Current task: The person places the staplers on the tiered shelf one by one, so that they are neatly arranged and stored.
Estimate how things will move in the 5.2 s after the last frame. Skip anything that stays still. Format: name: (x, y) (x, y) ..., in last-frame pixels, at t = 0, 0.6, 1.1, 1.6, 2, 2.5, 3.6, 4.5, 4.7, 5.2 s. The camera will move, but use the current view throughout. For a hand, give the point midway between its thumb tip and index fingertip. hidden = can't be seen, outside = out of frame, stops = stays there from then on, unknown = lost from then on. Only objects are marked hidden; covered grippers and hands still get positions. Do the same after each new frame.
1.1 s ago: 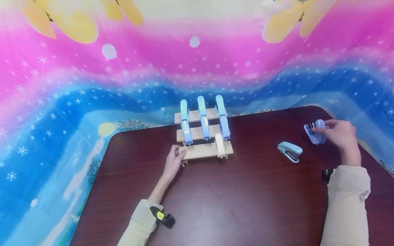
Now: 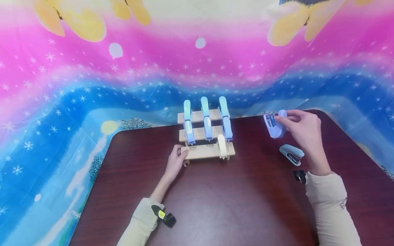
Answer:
lavender stapler: (276, 125) (254, 130) (231, 134) (212, 144) (205, 150) stops
right hand: (282, 114) (260, 117) (235, 122) (212, 134) (204, 142) (202, 143) (204, 142) (277, 118) (287, 132) (287, 142)

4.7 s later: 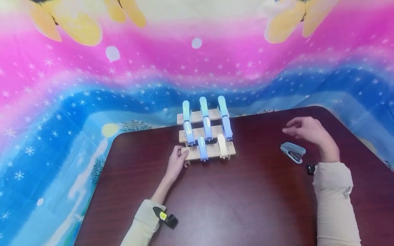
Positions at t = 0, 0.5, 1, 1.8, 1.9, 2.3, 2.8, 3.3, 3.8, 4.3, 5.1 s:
light blue stapler: (293, 152) (289, 147) (285, 148) (277, 141) (279, 137) (282, 121) (261, 116) (218, 126) (190, 147) (187, 151) (186, 153)
right hand: (287, 129) (287, 140) (288, 145) (281, 136) (283, 131) (288, 112) (269, 104) (223, 117) (190, 139) (185, 142) (183, 144)

